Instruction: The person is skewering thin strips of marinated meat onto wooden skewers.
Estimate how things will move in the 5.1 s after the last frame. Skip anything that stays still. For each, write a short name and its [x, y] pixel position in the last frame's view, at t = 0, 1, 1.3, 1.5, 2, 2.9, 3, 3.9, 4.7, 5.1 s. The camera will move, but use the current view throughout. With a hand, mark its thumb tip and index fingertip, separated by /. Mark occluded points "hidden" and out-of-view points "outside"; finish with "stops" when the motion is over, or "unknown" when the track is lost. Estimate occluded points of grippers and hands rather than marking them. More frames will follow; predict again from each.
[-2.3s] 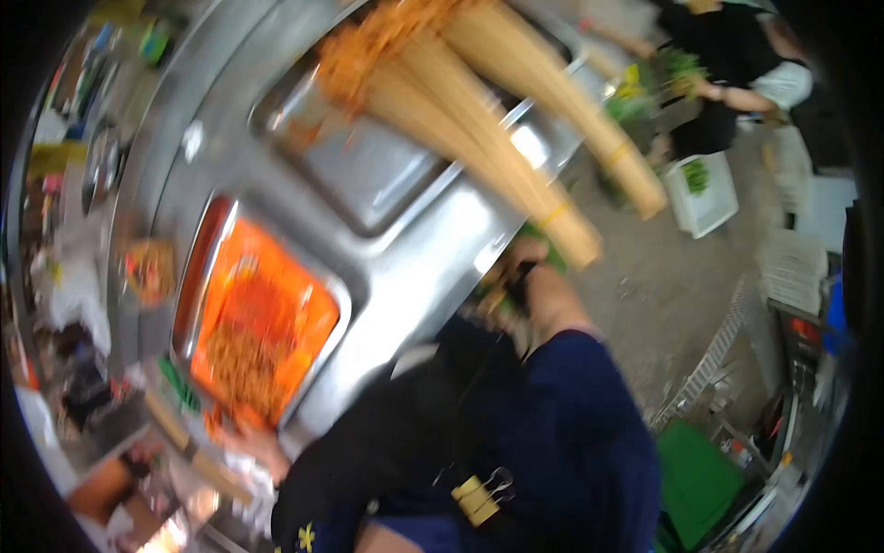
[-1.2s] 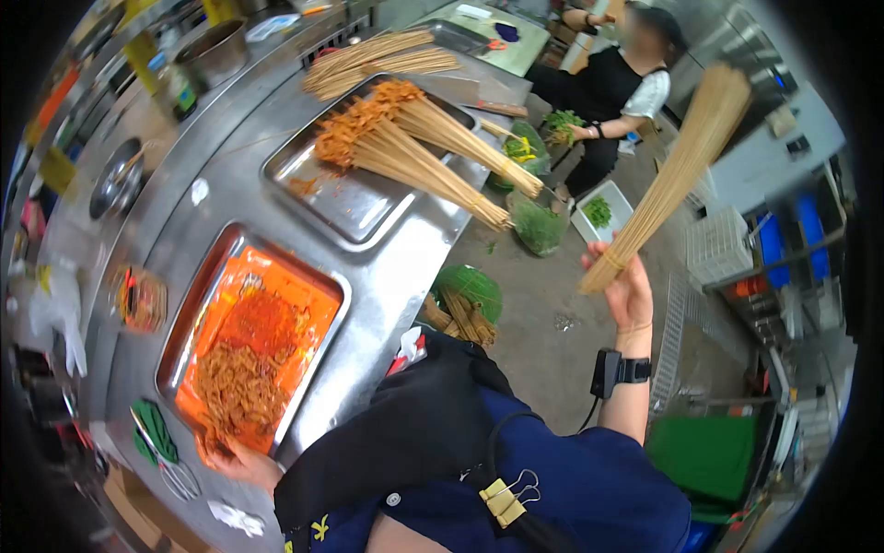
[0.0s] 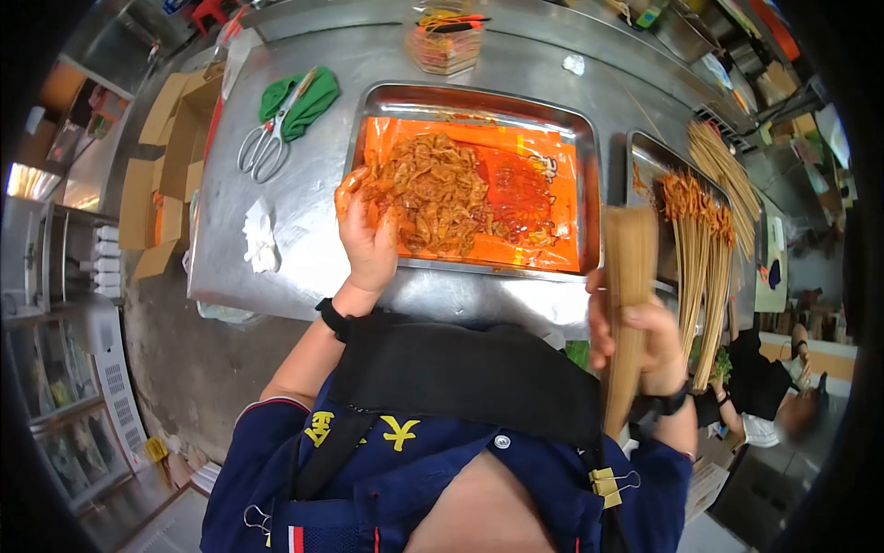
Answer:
bundle of bare wooden skewers: [628, 311] [539, 273] [555, 261] [540, 261] [539, 255] [560, 265] [560, 267] [540, 265] stops
single wooden skewer: hidden hidden [507, 265] [506, 264] [504, 255] [521, 249] [526, 252] [499, 256] [495, 259] [502, 260]
marinated meat strip: hidden hidden hidden hidden hidden hidden hidden [448, 186] [448, 186] [471, 205]
left hand: [386, 204]/[377, 177] [482, 196]/[490, 191] [468, 191]/[479, 185] [465, 194]/[474, 186] [457, 192]/[462, 188] [400, 196]/[390, 188] [399, 195]/[393, 186] [437, 170]/[442, 163] [443, 178]/[449, 174] [463, 198]/[470, 195]
right hand: [634, 313]/[591, 282] [510, 261]/[509, 253] [558, 263]/[520, 240] [537, 270]/[513, 257] [530, 269]/[514, 259] [545, 265]/[525, 254] [547, 267]/[528, 256] [527, 279]/[510, 267] [523, 280]/[506, 268] [524, 275]/[509, 261]

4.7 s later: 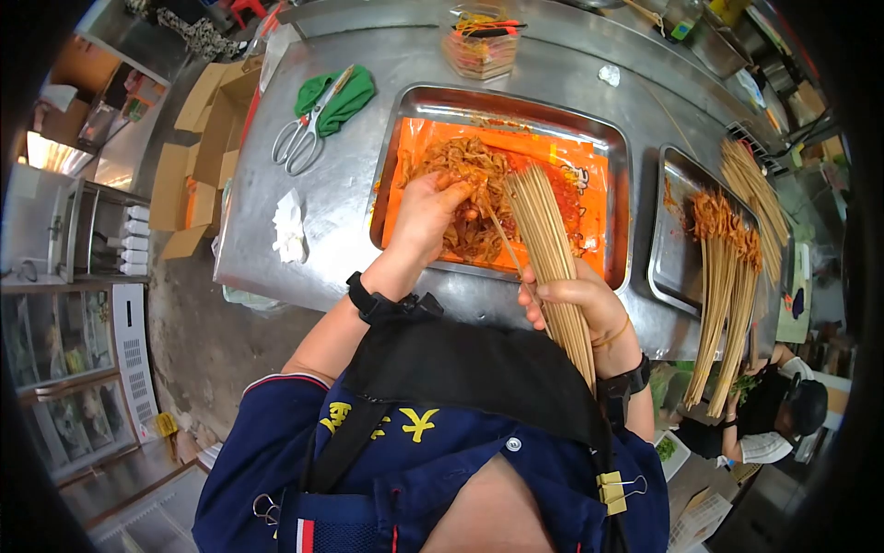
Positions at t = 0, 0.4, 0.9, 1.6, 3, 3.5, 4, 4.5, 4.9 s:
bundle of bare wooden skewers: [558, 276] [558, 271] [559, 269] [567, 268] [564, 256] [564, 252] [557, 263] [562, 263] [578, 266]
single wooden skewer: [518, 267] [525, 268] [523, 268] [531, 268] [539, 275] hidden hidden hidden hidden
single wooden skewer: hidden hidden hidden hidden hidden hidden hidden [532, 273] [542, 248]
marinated meat strip: [477, 191] [497, 211] [488, 200] [494, 198] [514, 217] [520, 230] hidden hidden hidden
left hand: [471, 182]/[478, 178] [490, 204]/[498, 201] [478, 176]/[486, 172] [483, 178]/[494, 177] [513, 216]/[521, 198] [515, 213]/[512, 208] [512, 207]/[517, 210] [509, 206]/[513, 208] [451, 182]/[452, 174]
right hand: [543, 290]/[528, 277] [545, 285]/[532, 270] [543, 287]/[531, 272] [554, 285]/[539, 269] [553, 265]/[540, 261] [559, 281]/[530, 249] [547, 287]/[526, 267] [550, 286]/[538, 272] [566, 282]/[557, 269]

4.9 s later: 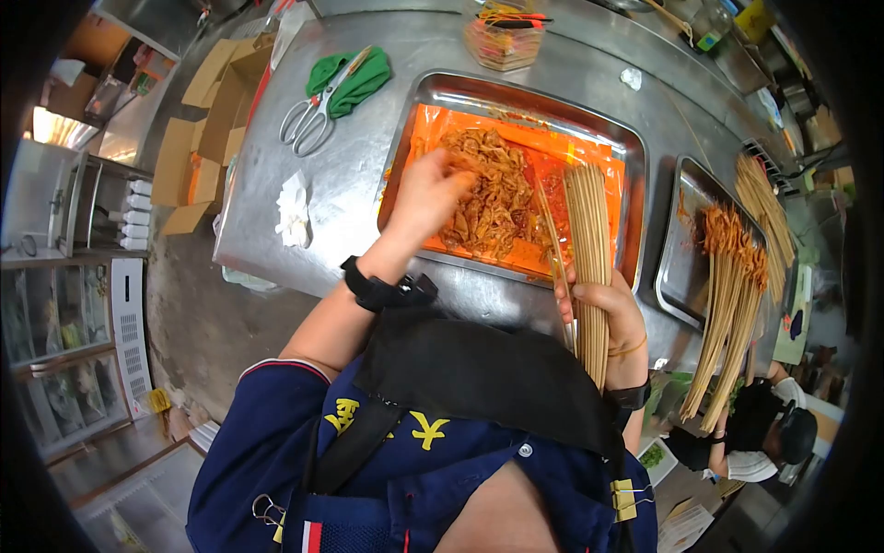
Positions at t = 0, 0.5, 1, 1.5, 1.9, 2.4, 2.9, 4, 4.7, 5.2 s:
bundle of bare wooden skewers: [593, 274] [596, 276] [577, 271] [571, 272] [572, 273] [571, 272] [570, 271] [579, 269] [573, 262] [577, 261]
single wooden skewer: [557, 252] [560, 250] [536, 259] [531, 262] [533, 268] [535, 266] [535, 267] [543, 263] stops
marinated meat strip: hidden hidden [483, 176] [488, 175] [494, 181] [511, 204] [506, 193] [515, 184] [518, 197] [529, 213]
left hand: [467, 175]/[468, 167] [455, 189]/[446, 180] [481, 164]/[485, 158] [488, 166]/[491, 143] [494, 179]/[503, 157] [503, 210]/[502, 202] [497, 174]/[500, 155] [497, 165]/[510, 161] [516, 197]/[521, 176] [524, 190]/[517, 165]
right hand: [579, 289]/[571, 275] [583, 293]/[573, 278] [559, 295]/[550, 281] [554, 299]/[542, 282] [552, 300]/[542, 284] [552, 294]/[546, 280] [552, 295]/[545, 277] [568, 297]/[555, 278] [558, 280]/[550, 266] [562, 279]/[554, 263]

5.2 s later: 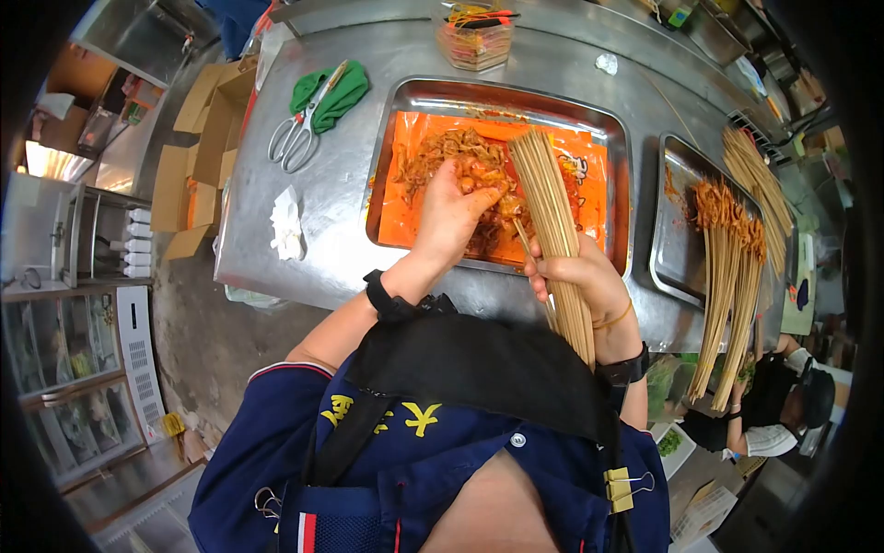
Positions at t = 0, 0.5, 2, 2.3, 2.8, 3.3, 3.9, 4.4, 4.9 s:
bundle of bare wooden skewers: [558, 246] [579, 248] [562, 259] [568, 260] [577, 258] [583, 256] [579, 257] [571, 258] [587, 261]
single wooden skewer: [529, 252] [544, 278] hidden hidden hidden hidden hidden hidden hidden
left hand: [499, 182]/[490, 159] [514, 199]/[518, 195] [542, 193]/[546, 192] [543, 195]/[547, 196] [544, 197]/[547, 199] [540, 193]/[546, 190] [530, 197]/[534, 200] [520, 202]/[524, 205] [472, 169]/[465, 167]
right hand: [543, 265]/[536, 250] [570, 268]/[550, 246] [581, 240]/[537, 262] [571, 266]/[540, 263] [561, 289]/[537, 263] [554, 276]/[535, 252] [553, 271]/[532, 257] [545, 277]/[544, 269] [560, 274]/[556, 266]

